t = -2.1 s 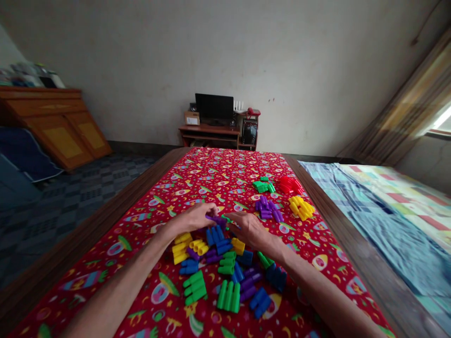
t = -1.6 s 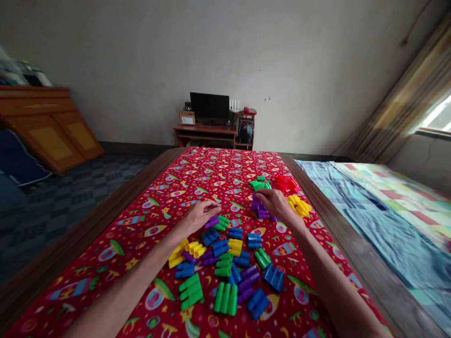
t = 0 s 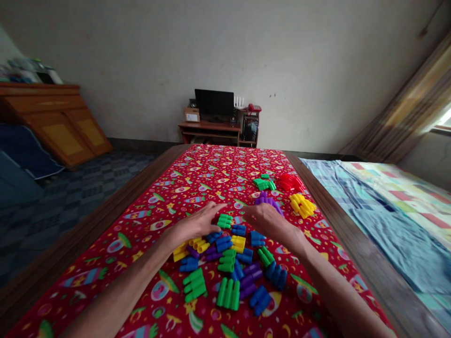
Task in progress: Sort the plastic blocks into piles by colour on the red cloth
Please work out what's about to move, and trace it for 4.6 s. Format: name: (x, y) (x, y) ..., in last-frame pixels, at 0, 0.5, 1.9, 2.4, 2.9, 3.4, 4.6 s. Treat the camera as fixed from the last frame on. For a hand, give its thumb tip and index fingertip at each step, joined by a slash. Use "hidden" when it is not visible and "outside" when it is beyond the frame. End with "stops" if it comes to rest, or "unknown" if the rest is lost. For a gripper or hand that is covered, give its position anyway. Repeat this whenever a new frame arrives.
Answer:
green plastic block: (225, 222) (228, 224) (264, 178) hidden hidden hidden hidden
green plastic block: (194, 284) (194, 284) (194, 284) (207, 269) (209, 240) (214, 213) (256, 173)
green plastic block: (228, 293) (228, 293) (228, 293) (227, 282) (228, 238) (234, 218) hidden
green plastic block: (227, 261) (227, 261) (227, 261) (231, 259) (223, 269) stops
yellow plastic block: (237, 244) (237, 244) (237, 244) (230, 244) (227, 236) (223, 227) (223, 227)
yellow plastic block: (200, 245) (200, 245) (200, 245) (209, 231) hidden hidden hidden
yellow plastic block: (180, 253) (180, 253) (180, 253) (195, 230) hidden hidden hidden
blue plastic block: (276, 275) (276, 275) (276, 275) (260, 261) (246, 248) stops
blue plastic block: (237, 270) (237, 270) (237, 270) (226, 261) (216, 251) stops
blue plastic block: (214, 237) hidden (208, 223) (209, 214) stops
blue plastic block: (223, 244) (223, 244) (223, 244) (222, 240) hidden hidden (215, 220)
blue plastic block: (238, 230) (238, 230) (238, 230) (223, 236) (213, 228) hidden hidden
blue plastic block: (257, 239) (257, 239) (257, 239) (240, 234) (232, 220) hidden (232, 217)
purple plastic block: (252, 272) (252, 272) (252, 272) (245, 271) (230, 254) (227, 247) (227, 247)
purple plastic block: (213, 253) (213, 253) (213, 253) (214, 253) hidden hidden (210, 230)
left hand: (218, 229)/(227, 208) (225, 228)/(232, 207) (211, 234)/(218, 215) (208, 288)/(213, 235) (207, 238)/(213, 226) (215, 214)/(216, 204) (215, 204)/(218, 203)
right hand: (248, 217)/(247, 221) (235, 228)/(224, 218) unknown

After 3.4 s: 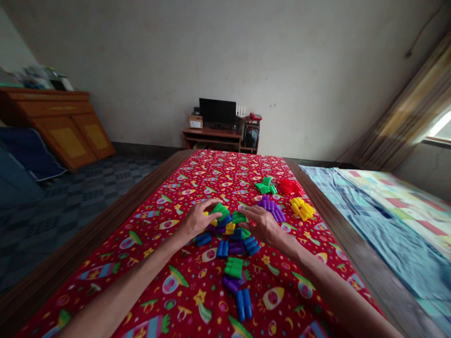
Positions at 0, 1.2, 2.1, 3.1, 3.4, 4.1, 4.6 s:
green plastic block: (221, 212) (259, 177) hidden hidden hidden hidden hidden
green plastic block: (245, 234) (245, 234) (243, 232) (273, 182) hidden hidden hidden
blue plastic block: (251, 246) (251, 246) (251, 246) (251, 246) (246, 236) (249, 246) (249, 246)
blue plastic block: hidden (236, 217) (236, 217) (236, 217) (236, 217) (236, 221) (282, 232)
left hand: (222, 214)/(222, 205) (222, 205)/(224, 204) (235, 244)/(235, 241) (254, 299)/(269, 287) (250, 270)/(257, 261) (219, 220)/(222, 210) (223, 222)/(223, 220)
right hand: (241, 224)/(238, 213) (260, 180)/(258, 182) (250, 234)/(252, 238) (277, 181)/(277, 183) (277, 186)/(275, 189) (237, 230)/(227, 223) (281, 234)/(275, 232)

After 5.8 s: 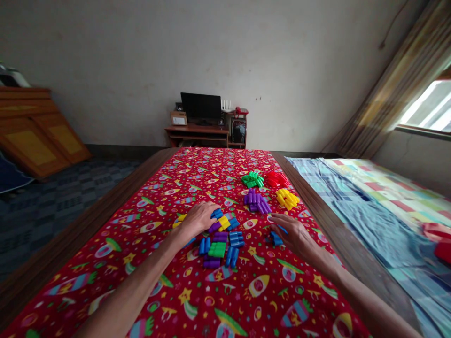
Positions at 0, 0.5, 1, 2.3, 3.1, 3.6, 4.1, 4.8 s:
yellow plastic block: (223, 223) (223, 223) (223, 223) (223, 223) (223, 223) (223, 223) (223, 223) (236, 223)
blue plastic block: (204, 214) (204, 214) (204, 214) (204, 214) (209, 214) (213, 214) (269, 224) hidden
blue plastic block: (216, 214) (227, 211) (248, 227) (273, 227) hidden hidden hidden hidden
blue plastic block: (233, 223) (241, 229) (254, 233) (281, 239) hidden hidden hidden hidden
purple plastic block: (214, 227) (214, 227) (214, 227) (214, 227) (214, 227) (214, 227) (214, 227) (203, 217)
left hand: (213, 219)/(219, 209) (225, 216)/(234, 204) (246, 231)/(255, 220) (268, 232)/(274, 228) (222, 211)/(227, 205) (207, 218)/(212, 214) (222, 236)/(229, 225) (208, 223)/(215, 215)
right hand: (273, 230)/(265, 223) (247, 230)/(238, 221) (256, 230)/(253, 228) (298, 245)/(289, 230) (287, 218)/(284, 223) (217, 221)/(206, 213) (265, 215)/(268, 222) (227, 235)/(222, 229)

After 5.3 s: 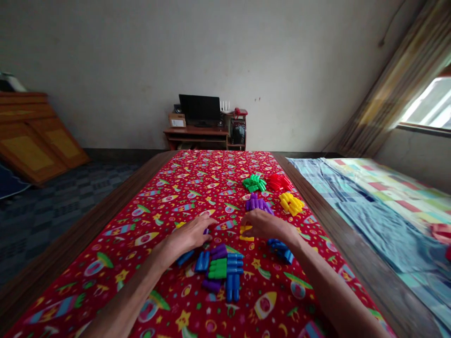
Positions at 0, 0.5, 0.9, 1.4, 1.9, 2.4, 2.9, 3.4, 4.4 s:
yellow plastic block: (246, 232) (287, 198) (287, 198) hidden hidden hidden hidden hidden hidden
yellow plastic block: hidden hidden hidden hidden (186, 226) (198, 224) (205, 211) (249, 198) (282, 203)
yellow plastic block: (195, 243) (195, 243) (195, 243) (195, 243) (195, 243) (195, 243) (195, 243) (195, 243) (223, 222)
purple plastic block: (206, 231) (206, 231) (206, 229) (228, 215) (253, 201) (254, 200) hidden hidden hidden
left hand: (207, 236)/(215, 224) (209, 234)/(213, 223) (206, 232)/(213, 221) (225, 220)/(226, 214) (195, 229)/(197, 217) (202, 226)/(207, 221) (213, 216)/(213, 205) (220, 231)/(223, 212) (216, 225)/(213, 221)
right hand: (245, 232)/(245, 229) (289, 194)/(289, 194) (287, 182)/(285, 187) (225, 228)/(215, 218) (260, 202)/(258, 205) (262, 203)/(262, 205) (253, 202)/(250, 203) (249, 206)/(245, 195) (273, 191)/(270, 190)

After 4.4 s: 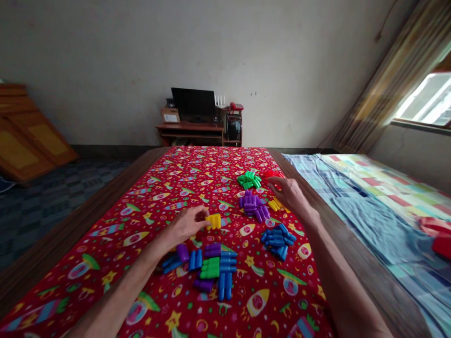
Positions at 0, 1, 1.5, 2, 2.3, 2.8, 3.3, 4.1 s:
yellow plastic block: (213, 222) (288, 195) hidden hidden hidden hidden hidden hidden
yellow plastic block: hidden (173, 245) (191, 227) (192, 225) (205, 216) (230, 202) (290, 193) hidden
left hand: (209, 223)/(207, 219) (186, 232)/(183, 229) (198, 227)/(202, 220) (202, 220)/(203, 213) (209, 207)/(207, 203) (219, 208)/(220, 207) (223, 238)/(229, 234) (222, 238)/(229, 234)
right hand: (268, 188)/(264, 188) (294, 189)/(293, 190) (295, 190)/(293, 190) unknown

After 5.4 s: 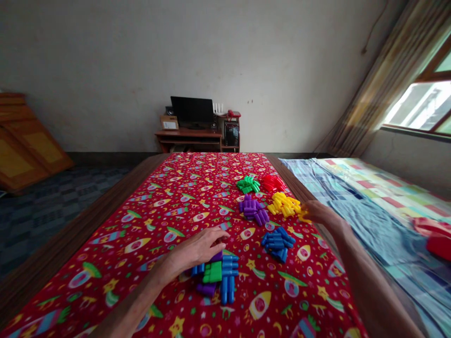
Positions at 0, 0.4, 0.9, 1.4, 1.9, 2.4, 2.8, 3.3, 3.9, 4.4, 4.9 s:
green plastic block: (212, 272) (212, 272) (212, 272) (212, 272) (212, 272) (212, 272) (212, 272) (217, 273) (221, 265) (225, 258) (225, 258)
blue plastic block: (228, 290) (228, 290) (228, 290) (228, 290) (228, 290) (228, 290) (228, 290) (227, 292) (226, 279) stops
blue plastic block: (230, 266) (230, 266) (230, 266) (230, 266) (230, 266) (230, 266) (230, 266) (232, 273) (245, 261) stops
purple plastic block: (206, 289) (206, 289) (206, 289) (206, 289) (206, 289) (206, 289) (206, 289) (206, 288) hidden hidden (203, 259)
left hand: (223, 244)/(229, 239) (223, 245)/(229, 238) (222, 247)/(229, 239) (221, 247)/(228, 239) (222, 246)/(229, 239) (222, 247)/(228, 239) (221, 247)/(229, 238) (204, 301)/(207, 257) (212, 225)/(212, 227) (205, 226)/(211, 226) (207, 237)/(214, 229)

